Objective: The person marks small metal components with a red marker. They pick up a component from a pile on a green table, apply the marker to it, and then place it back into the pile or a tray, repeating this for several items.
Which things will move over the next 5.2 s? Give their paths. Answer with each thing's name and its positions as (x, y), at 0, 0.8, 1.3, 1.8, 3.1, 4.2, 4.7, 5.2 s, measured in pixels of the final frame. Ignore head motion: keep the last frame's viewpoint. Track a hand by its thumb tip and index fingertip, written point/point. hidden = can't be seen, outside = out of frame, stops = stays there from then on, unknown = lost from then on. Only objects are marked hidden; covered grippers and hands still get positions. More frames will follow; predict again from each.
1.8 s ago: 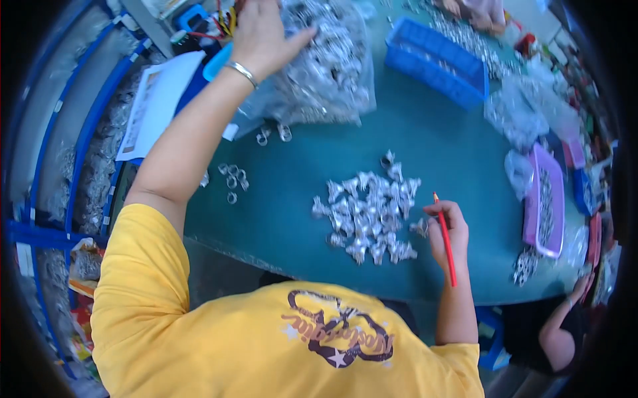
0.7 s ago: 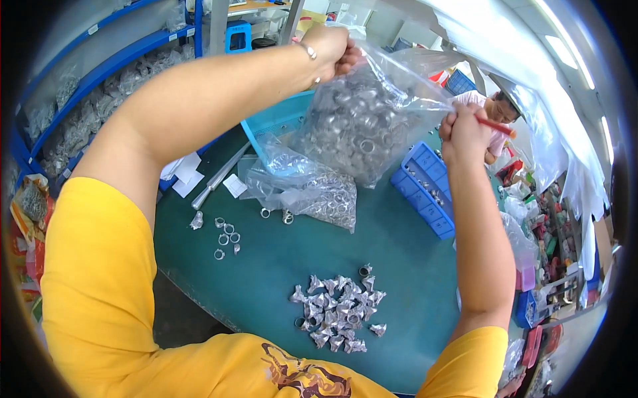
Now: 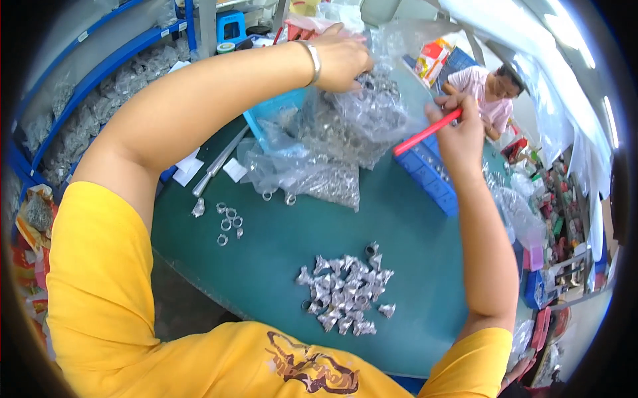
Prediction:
red marker pencil: (429, 131) (379, 330) (399, 358) (384, 374) (381, 353) (398, 354) (379, 351) (384, 354)
silver ornamental metal ring: (387, 310) (378, 311) (350, 322) (344, 327) (348, 328) hidden hidden hidden
silver ornamental metal ring: (365, 327) (365, 327) (365, 327) (365, 327) (365, 327) (365, 327) (363, 324) (346, 320)
left hand: (355, 78)/(376, 59) (347, 316)/(359, 305) (344, 326)/(352, 311) (339, 334)/(348, 317) (335, 329)/(347, 318) (365, 69)/(365, 63) (360, 282)/(371, 281) (340, 331)/(349, 312)
right hand: (434, 105)/(450, 108) (373, 316)/(394, 316) (401, 327)/(396, 307) (357, 344)/(367, 346) (352, 336)/(369, 330) (387, 325)/(396, 324) (368, 331)/(380, 326) (369, 328)/(380, 319)

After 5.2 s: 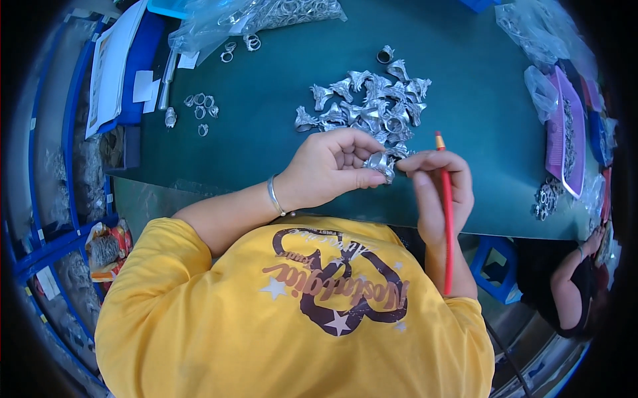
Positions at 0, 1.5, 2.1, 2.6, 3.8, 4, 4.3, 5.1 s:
red marker pencil: (448, 212) (434, 245) (435, 249) (438, 227) (447, 210) (454, 206) (455, 179) (417, 177)
silver ornamental metal ring: (381, 165) (367, 185) (370, 181) (366, 173) hidden hidden hidden hidden
silver ornamental metal ring: hidden (403, 161) (403, 161) (403, 161) (403, 161) (403, 161) (393, 157) (367, 147)
left hand: (377, 184)/(383, 152) (366, 190)/(371, 177) (371, 197)/(365, 168) (365, 194)/(363, 163) unknown
right hand: (417, 171)/(429, 153) (395, 202)/(405, 203) (396, 209)/(408, 208) (410, 187)/(411, 187) (414, 170)/(416, 162) (424, 168)/(425, 160) (433, 134)/(436, 131) (398, 137)/(412, 125)

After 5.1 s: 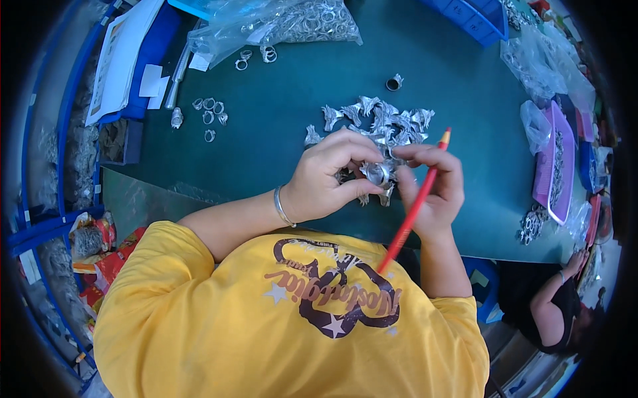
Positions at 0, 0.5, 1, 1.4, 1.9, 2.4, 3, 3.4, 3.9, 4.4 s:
red marker pencil: (417, 203) (448, 251) (450, 250) (415, 224) (434, 226) (447, 225) (418, 208) (421, 224) (441, 260) (435, 258)
silver ornamental metal ring: (377, 173) (374, 193) (372, 196) (379, 181) (380, 197) outside hidden hidden hidden hidden
silver ornamental metal ring: (406, 189) (406, 189) (406, 189) (406, 189) (406, 189) (406, 189) (405, 182) (384, 198) (381, 193) (382, 192)
left hand: (377, 192)/(379, 160) (372, 208)/(381, 180) (369, 212)/(381, 183) (368, 177)/(371, 174) (375, 207)/(385, 183) unknown
right hand: (402, 164)/(417, 155) (419, 217)/(424, 215) (414, 219)/(418, 218) (377, 200)/(397, 184) (397, 189)/(405, 183) (423, 189)/(431, 186) (408, 192)/(422, 176) (394, 198)/(416, 188) (415, 227)/(427, 225) (402, 217)/(415, 222)

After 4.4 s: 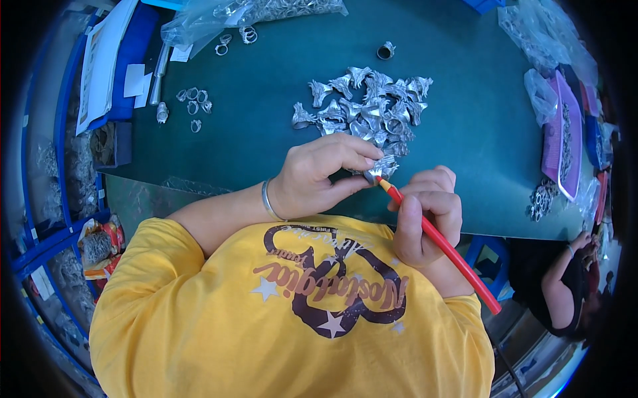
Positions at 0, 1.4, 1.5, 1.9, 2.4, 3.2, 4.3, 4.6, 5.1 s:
red marker pencil: (441, 242) (443, 233) (430, 217) (430, 203) (433, 212) (412, 150) (448, 202) (436, 234) (435, 235)
silver ornamental metal ring: hidden hidden hidden hidden hidden (390, 124) (355, 167) (356, 170) (357, 179)
left hand: (369, 182)/(368, 164) (369, 189)/(360, 162) (367, 172)/(359, 151) (356, 160)/(351, 141) unknown
right hand: (402, 196)/(417, 201) (404, 191)/(413, 189) (392, 179)/(402, 167) (389, 176)/(404, 169) (401, 177)/(407, 179) (401, 128)/(419, 120) (423, 168)/(418, 145) (406, 203)/(416, 200) (404, 200)/(411, 199)

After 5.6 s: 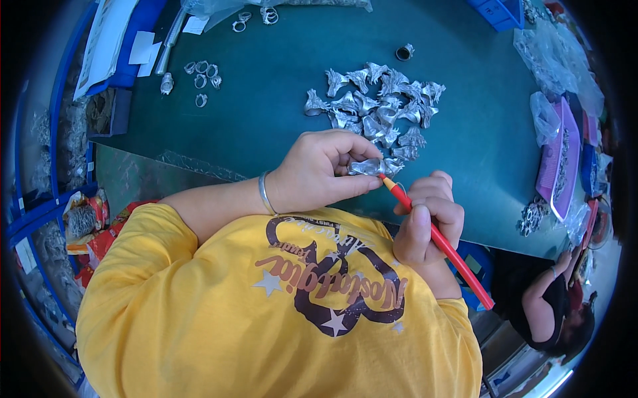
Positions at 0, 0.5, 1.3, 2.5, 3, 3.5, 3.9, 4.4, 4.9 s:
red marker pencil: (439, 239) (445, 216) (434, 198) (414, 75) (471, 165) (464, 207) (432, 197) (418, 194) (409, 188)
silver ornamental metal ring: (369, 167) (370, 170) (409, 91) hidden hidden hidden hidden hidden hidden
silver ornamental metal ring: (405, 52) (405, 52) (405, 52) (386, 68) (380, 128) (376, 142) (376, 147) (389, 147) (375, 148)
left hand: (368, 184)/(373, 158) (369, 182)/(373, 147) (385, 101)/(387, 82) (379, 100)/(384, 48) (373, 143)/(377, 115) (371, 158)/(382, 133) (374, 160)/(381, 135) (371, 163)/(379, 134) (370, 163)/(374, 135)
right hand: (411, 201)/(421, 203) (423, 176)/(423, 163) (411, 171)/(438, 164) (402, 60)/(414, 57) (464, 139)/(448, 113) (439, 172)/(446, 177) (408, 158)/(417, 145) (386, 169)/(413, 167) (378, 162)/(410, 160)

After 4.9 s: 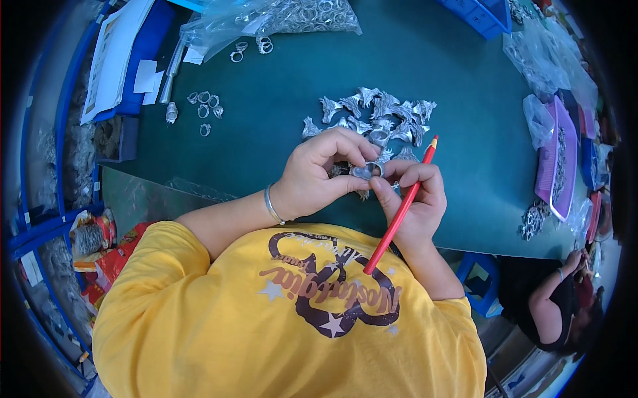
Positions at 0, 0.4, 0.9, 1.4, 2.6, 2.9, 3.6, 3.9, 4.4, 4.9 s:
red marker pencil: (403, 207) (405, 208) (406, 206) (440, 211) (417, 217) (418, 218) (447, 223) (443, 236) (443, 233) (422, 217)
left hand: (366, 186)/(367, 159) (360, 166)/(372, 147) (361, 177)/(371, 140) (362, 181)/(364, 139) (363, 187)/(364, 156) (363, 190)/(363, 155) (359, 161)/(369, 151) (360, 170)/(364, 153) (359, 184)/(364, 151) (357, 189)/(360, 135)
right hand: (372, 184)/(402, 180) (373, 182)/(404, 186) (377, 182)/(409, 179) (436, 180)/(436, 144) (386, 183)/(403, 178) (386, 187)/(403, 180) (423, 190)/(422, 168) (406, 198)/(414, 199) (399, 194)/(405, 195) (401, 180)/(408, 170)

